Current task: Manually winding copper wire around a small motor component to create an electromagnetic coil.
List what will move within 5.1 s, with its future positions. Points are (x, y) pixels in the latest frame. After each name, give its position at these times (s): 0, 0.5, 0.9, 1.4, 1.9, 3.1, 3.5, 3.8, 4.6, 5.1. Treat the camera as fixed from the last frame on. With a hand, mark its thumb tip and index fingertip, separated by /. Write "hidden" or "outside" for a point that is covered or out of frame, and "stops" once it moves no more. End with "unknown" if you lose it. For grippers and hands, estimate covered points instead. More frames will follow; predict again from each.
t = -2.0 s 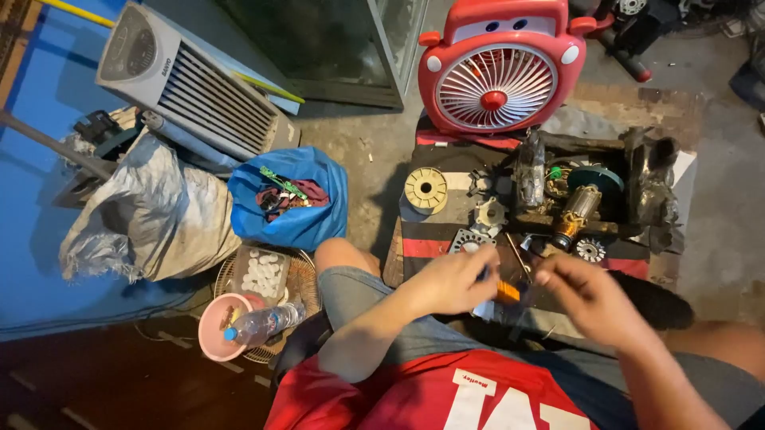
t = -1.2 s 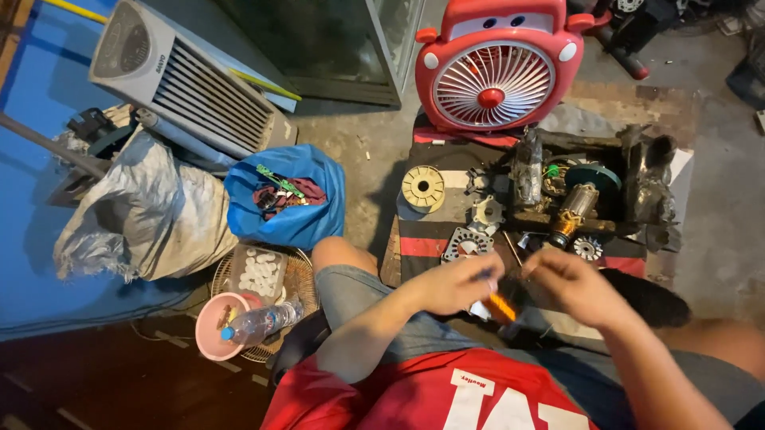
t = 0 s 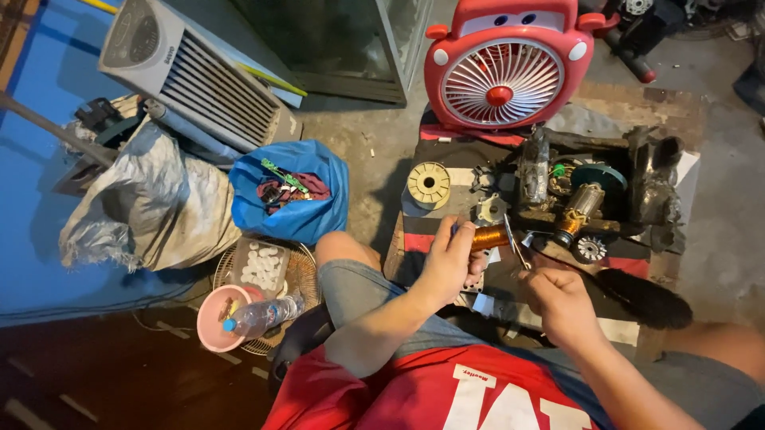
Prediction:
blue spool of copper wire: (488, 238) (506, 285) (501, 245) (506, 251) (504, 249) (509, 291) (512, 238) (507, 225) (540, 284) (513, 264)
left hand: (468, 226)/(470, 227) (493, 271)/(493, 265) (485, 234)/(481, 234) (501, 247)/(486, 237) (496, 243)/(484, 235) (508, 270)/(508, 274) (506, 241)/(491, 233) (495, 222)/(482, 224) (534, 270)/(529, 266) (503, 256)/(496, 241)
right hand: (530, 275)/(538, 304) (538, 263)/(560, 287) (528, 274)/(535, 298) (530, 277)/(543, 300) (530, 289)/(524, 305) (546, 268)/(546, 261) (531, 277)/(532, 265) (511, 269)/(512, 259) (546, 289)/(545, 270) (534, 262)/(533, 240)

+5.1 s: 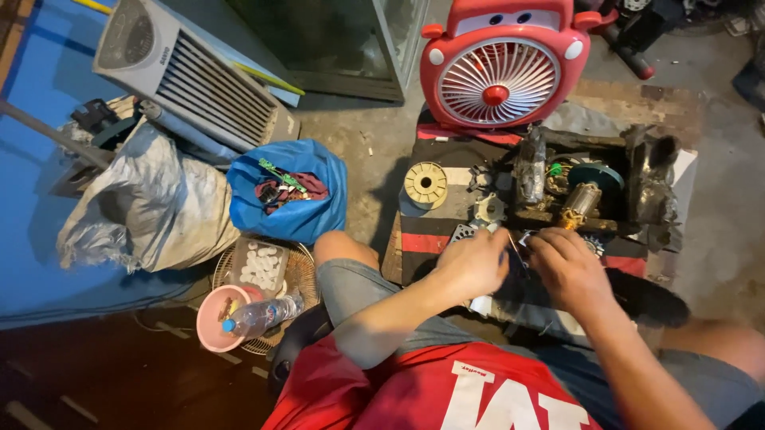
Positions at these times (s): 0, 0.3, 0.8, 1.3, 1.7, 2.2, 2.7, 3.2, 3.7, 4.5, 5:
blue spool of copper wire: (512, 263) (494, 230) (539, 299) (499, 243) (517, 248) (509, 227) (496, 229) (538, 287) (505, 242) (547, 268) (516, 290)
left hand: (502, 255)/(495, 239) (484, 226)/(471, 222) (531, 288)/(535, 282) (485, 227)/(489, 229) (517, 253)/(506, 239) (517, 233)/(496, 230) (490, 222)/(483, 225) (533, 274)/(533, 272) (500, 243)/(488, 232) (538, 257)/(536, 254) (514, 284)/(513, 269)
right hand: (533, 260)/(532, 238) (504, 278)/(502, 253) (569, 272)/(562, 267) (522, 274)/(519, 268) (542, 261)/(546, 257) (524, 271)/(522, 239) (518, 284)/(529, 250) (568, 282)/(557, 257) (520, 265)/(516, 250) (562, 284)/(563, 277) (536, 264)/(529, 253)

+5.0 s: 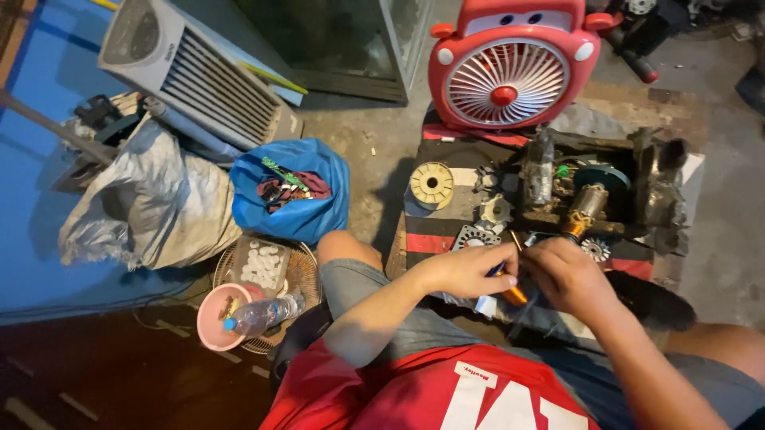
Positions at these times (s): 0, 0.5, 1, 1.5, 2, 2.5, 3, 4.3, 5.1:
blue spool of copper wire: (512, 290) (508, 236) (516, 234) (511, 240) (519, 247) (481, 230) (488, 247) (455, 235) (502, 310)
left hand: (510, 285)/(509, 269) (511, 237)/(497, 231) (549, 241)/(518, 238) (526, 253)/(493, 243) (535, 260)/(504, 250) (500, 237)/(466, 231) (514, 264)/(485, 243) (461, 250)/(440, 233) (504, 291)/(491, 280)
right hand: (531, 264)/(525, 254) (514, 262)/(533, 266) (513, 285)/(532, 283) (548, 231)/(539, 243) (565, 251)/(562, 257) (507, 262)/(503, 263) (535, 269)/(526, 242) (505, 283)/(498, 272) (528, 277)/(529, 292)

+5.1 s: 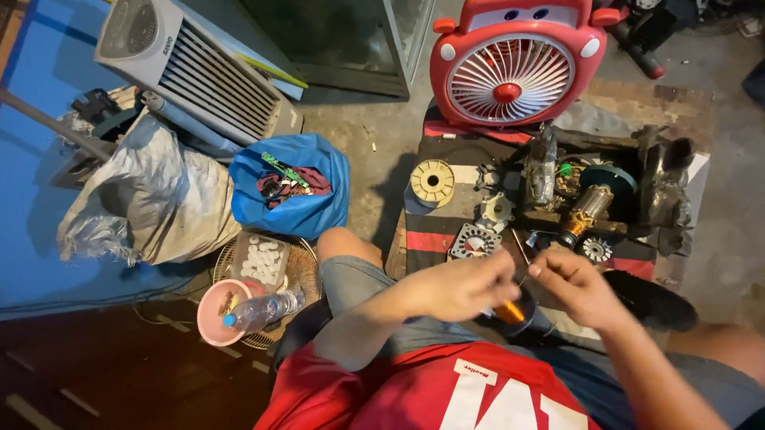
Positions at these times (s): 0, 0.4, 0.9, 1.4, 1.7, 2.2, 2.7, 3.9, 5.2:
blue spool of copper wire: (508, 311) (503, 299) (503, 290) (503, 236) (503, 243) (538, 306) (509, 252) (482, 245) (451, 221)
left hand: (510, 291)/(497, 279) (505, 276)/(502, 277) (501, 269)/(491, 257) (527, 241)/(493, 232) (523, 250)/(491, 239) (538, 331)/(527, 290) (520, 267)/(498, 243) (498, 259)/(466, 239) (461, 237)/(436, 219)
right hand: (535, 277)/(535, 292) (528, 284)/(525, 288) (554, 282)/(546, 274) (507, 277)/(513, 259) (529, 281)/(531, 261) (555, 271)/(554, 269) (537, 278)/(535, 264) (554, 283)/(561, 273) (519, 327)/(534, 282)

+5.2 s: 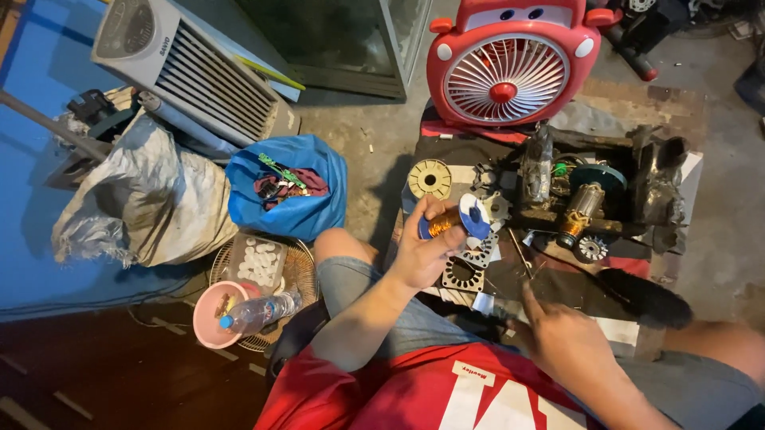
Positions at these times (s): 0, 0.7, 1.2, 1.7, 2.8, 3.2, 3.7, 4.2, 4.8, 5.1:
blue spool of copper wire: (447, 223) (458, 229) (498, 250) (509, 281) (497, 298) (495, 305) (505, 272) (515, 248) (487, 232) (502, 249)
left hand: (457, 239)/(432, 221) (476, 244)/(444, 226) (517, 272)/(499, 239) (493, 248)/(503, 264) (518, 264)/(493, 270) (510, 278)/(490, 280) (507, 254)/(490, 252) (537, 262)/(503, 247) (503, 235)/(470, 228) (523, 258)/(493, 246)
right hand: (515, 329)/(529, 283) (521, 316)/(553, 340) (497, 304)/(506, 253) (535, 282)/(532, 286) (541, 274)/(535, 290) (535, 281)/(533, 289) (540, 274)/(541, 268) (523, 290)/(529, 264) (497, 276)/(504, 251) (540, 285)/(545, 259)

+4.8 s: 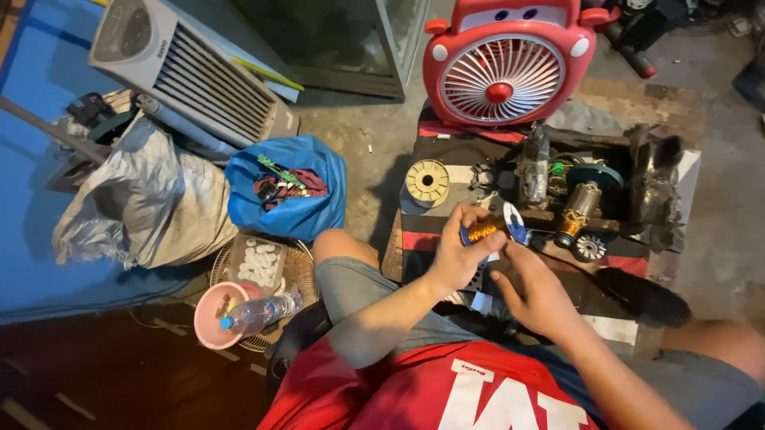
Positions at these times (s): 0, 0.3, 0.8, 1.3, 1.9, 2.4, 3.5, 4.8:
blue spool of copper wire: (485, 232) (500, 249) (464, 226) (468, 245) (445, 229) (435, 229) (438, 231) (421, 224)
left hand: (501, 235)/(468, 228) (521, 258)/(491, 246) (479, 235)/(449, 224) (473, 264)/(456, 241) (453, 246)/(440, 222) (440, 249)/(418, 227) (442, 244)/(422, 226) (429, 239)/(408, 219)
right hand: (495, 276)/(502, 250) (538, 284)/(544, 258) (490, 275)/(492, 254) (577, 261)/(572, 235) (559, 285)/(548, 269) (569, 256)/(581, 253) (574, 267)/(567, 256) (641, 258)/(633, 232)

